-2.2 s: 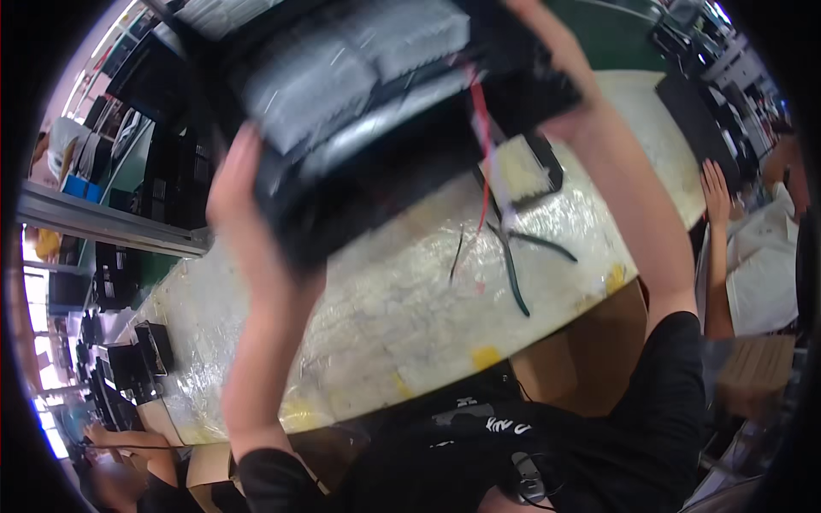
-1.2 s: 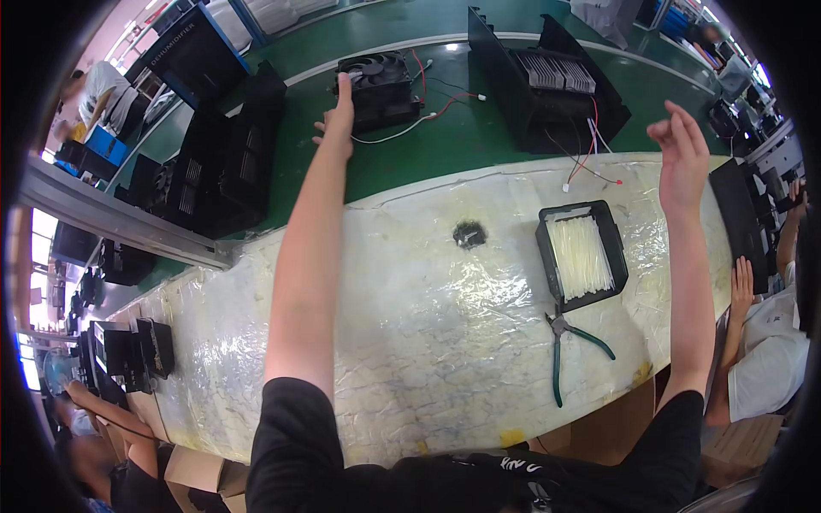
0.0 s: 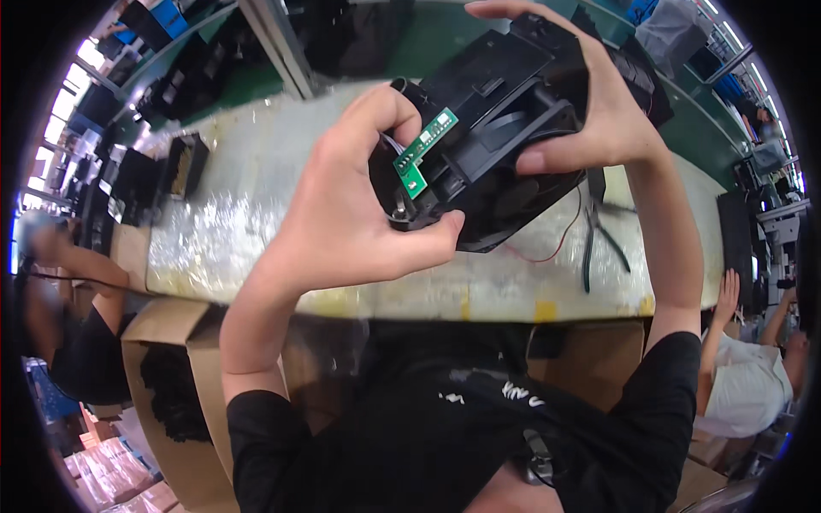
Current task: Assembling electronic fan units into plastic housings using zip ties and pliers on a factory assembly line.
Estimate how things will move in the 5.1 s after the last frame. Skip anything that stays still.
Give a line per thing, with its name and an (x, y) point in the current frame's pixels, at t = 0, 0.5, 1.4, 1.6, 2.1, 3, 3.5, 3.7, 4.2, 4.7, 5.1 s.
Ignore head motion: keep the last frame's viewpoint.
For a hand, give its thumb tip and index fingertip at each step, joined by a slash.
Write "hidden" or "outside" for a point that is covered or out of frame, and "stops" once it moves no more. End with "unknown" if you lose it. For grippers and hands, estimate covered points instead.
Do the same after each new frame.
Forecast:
black fan unit with heatsink and wires: (494, 139) (512, 247) (434, 248) (431, 249) (439, 242) (470, 243) (471, 246) (469, 253) (472, 253) (466, 254) (468, 245)
white zip tie: hidden hidden hidden hidden hidden (452, 232) (440, 226) (433, 217) (428, 216) (421, 245) (416, 259)
left hand: (445, 214)/(406, 149) (422, 320)/(353, 289) (394, 263)/(380, 214) (395, 275)/(381, 219) (394, 258)/(391, 208) (412, 249)/(424, 252) (406, 240)/(418, 228) (389, 260)/(391, 232) (390, 268)/(391, 240) (390, 266)/(400, 240) (407, 281)/(411, 249)
right hand: (526, 171)/(479, 22) (509, 272)/(518, 156) (619, 176)/(621, 171) (604, 166)/(608, 167) (618, 161)/(619, 165) (458, 239)/(448, 231) (455, 222)/(439, 213) (442, 198)/(441, 192) (429, 182)/(426, 179) (427, 210)/(428, 211) (425, 241)/(437, 243)

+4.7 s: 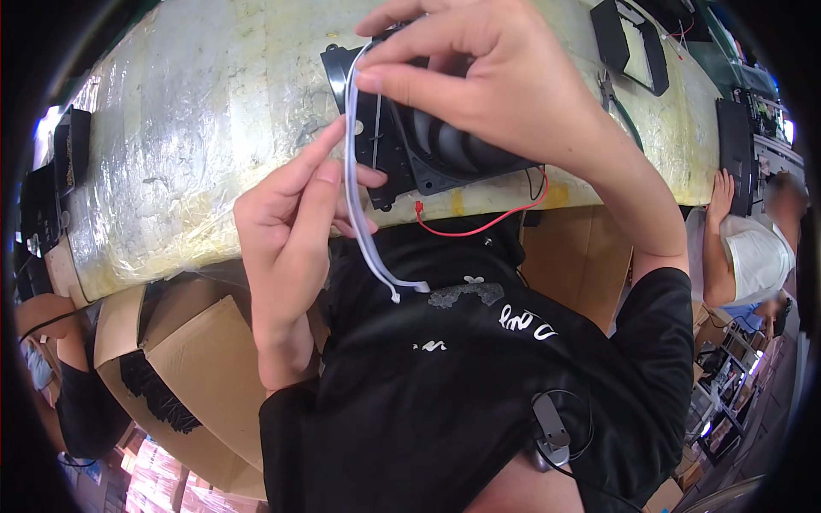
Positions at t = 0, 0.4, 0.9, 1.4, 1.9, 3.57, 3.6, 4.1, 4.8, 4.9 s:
black fan unit with heatsink and wires: (439, 122) (442, 113) (434, 109) (434, 115) (434, 111) (432, 115) (432, 115) (437, 110) (451, 105) (455, 97)
white zip tie: (377, 122) (370, 144) (375, 127) (378, 133) (380, 133) (382, 151) (384, 152) (396, 158) (391, 174) (387, 175)
left hand: (332, 164)/(339, 120) (362, 176)/(360, 130) (371, 160)/(375, 131) (368, 152)/(353, 113) (373, 156)/(353, 103) (378, 155)/(349, 104) (378, 155)/(351, 106) (391, 161)/(392, 149) (379, 162)/(382, 148) (372, 158)/(375, 146)
right hand: (379, 65)/(380, 67) (384, 115)/(402, 114) (410, 110)/(402, 106) (399, 113)/(408, 108) (397, 109)/(395, 107) (396, 134)/(415, 116) (396, 134)/(418, 116) (420, 158)/(425, 144) (414, 189)/(420, 182) (420, 196)/(426, 188)

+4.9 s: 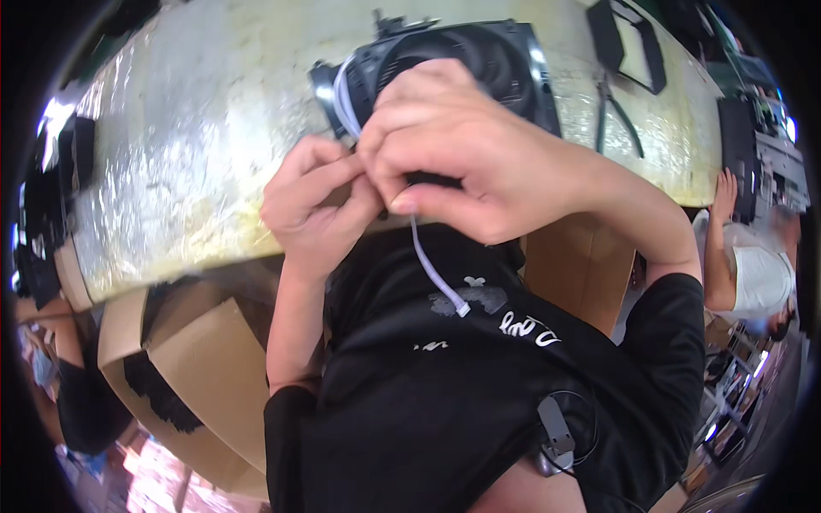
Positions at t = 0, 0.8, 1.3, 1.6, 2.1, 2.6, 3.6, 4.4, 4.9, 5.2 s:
black fan unit with heatsink and wires: (443, 103) (444, 107) (441, 113) (428, 112) (426, 112) (439, 118) (439, 123) (423, 119) (489, 60) (564, 45)
white zip tie: (378, 182) (339, 155) (341, 150) (342, 153) (338, 153) (349, 165) (356, 182) hidden hidden hidden
green-handled cutting pliers: (611, 109) (600, 129) (532, 150) (422, 153) (414, 150) (429, 167) (433, 166) (599, 122) stops
left hand: (366, 165)/(367, 153) (306, 165)/(300, 149) (312, 152)/(311, 140) (317, 158)/(314, 150) (319, 160)/(315, 152) (322, 160)/(317, 155) (336, 188)/(330, 183) (298, 234)/(284, 217) unknown
right hand: (409, 201)/(415, 194) (613, 148)/(628, 121) (580, 165)/(552, 110) (512, 155)/(427, 99) (487, 161)/(430, 104) (507, 177)/(453, 127) (488, 213)/(472, 147) (504, 197)/(489, 143) (496, 120)/(468, 69) (568, 132)/(594, 49)

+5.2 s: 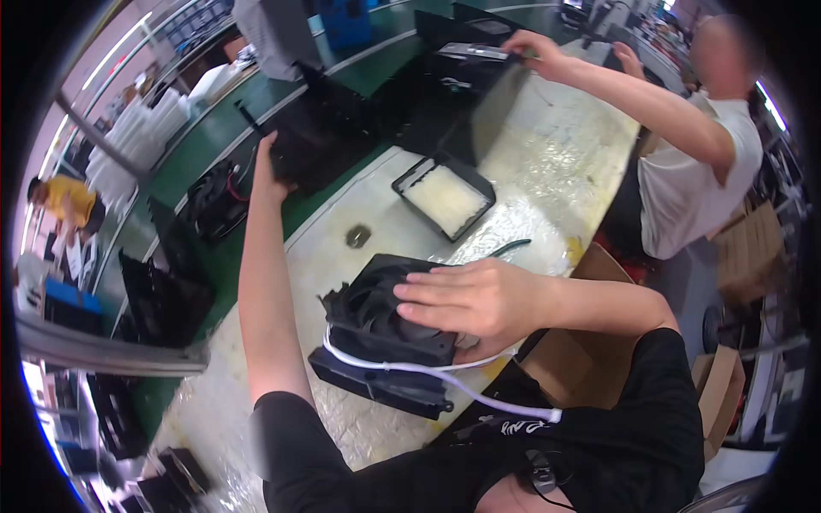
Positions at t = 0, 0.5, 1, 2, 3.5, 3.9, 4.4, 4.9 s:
black fan unit with heatsink and wires: (391, 331) (529, 244) (500, 344) (427, 370) (307, 266) (345, 99) (352, 99) (355, 95)
black plastic housing shell: (321, 128) (235, 186) (336, 355) (337, 369) (295, 266) (351, 116) (366, 117) (369, 112)
black fan unit with heatsink and wires: (218, 199) (218, 199) (218, 199) (218, 199) (218, 199) (218, 199) (269, 150) (273, 127)
left hand: (274, 132)/(291, 137) (206, 223)/(201, 217) (308, 418)/(294, 398) (336, 445)/(312, 407) (259, 354)/(276, 303) (303, 105)/(288, 118) (242, 157)/(230, 191) (272, 124)/(249, 141)
right hand: (451, 347)/(409, 305) (569, 281)/(553, 225) (578, 294)/(544, 305) (496, 348)/(446, 346) (364, 169)/(348, 175) (375, 75)/(372, 66) (377, 74)/(381, 63) (379, 76)/(391, 61)

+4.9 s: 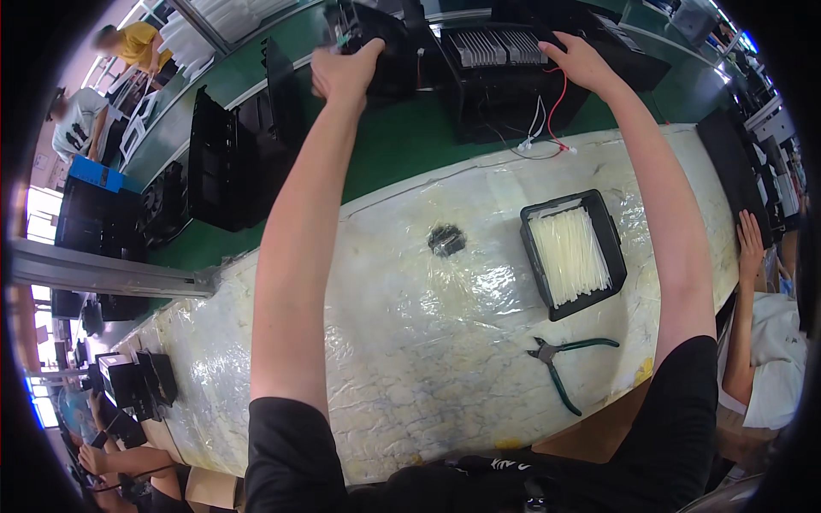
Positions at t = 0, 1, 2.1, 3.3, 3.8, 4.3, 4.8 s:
black fan unit with heatsink and wires: (378, 51) (301, 242) (377, 362) (390, 367) (394, 371) (432, 342) (442, 347)
white zip tie: hidden hidden hidden (565, 204) (572, 202) (375, 462) (313, 454)
left hand: (380, 43)/(343, 52) (255, 490)/(182, 455) (331, 423)/(304, 396) (333, 433)/(304, 402) (319, 437)/(304, 406) (324, 463)/(317, 442) (334, 466)/(326, 444)

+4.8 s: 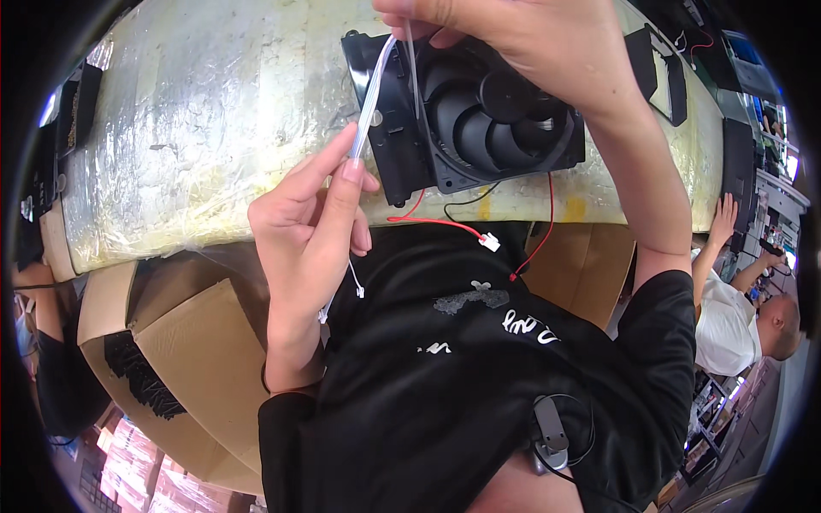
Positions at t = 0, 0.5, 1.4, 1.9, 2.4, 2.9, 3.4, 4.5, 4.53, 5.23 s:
black fan unit with heatsink and wires: (475, 109) (470, 117) (461, 108) (459, 110) (458, 111) (459, 110) (458, 106) (470, 110) (470, 109) (480, 100)
white zip tie: (413, 67) (388, 84) (388, 138) (398, 126) (400, 131) (398, 128) (401, 132) (412, 158) (412, 156) (383, 132)
left hand: (355, 170)/(356, 127) (358, 174)/(359, 131) (383, 170)/(384, 130) (390, 159)/(404, 144) (389, 153)/(374, 117) (388, 144)/(369, 106) (395, 144)/(368, 109) (393, 151)/(392, 136) (390, 150)/(389, 136) (379, 142)/(375, 129)
right hand: outside (366, 13)/(364, 12) (408, 107)/(428, 104) (426, 109)/(412, 101) (422, 108)/(409, 99) (425, 110)/(409, 102) (422, 109)/(415, 99) (440, 174)/(438, 157) (441, 171)/(441, 159) (624, 171)/(649, 148)

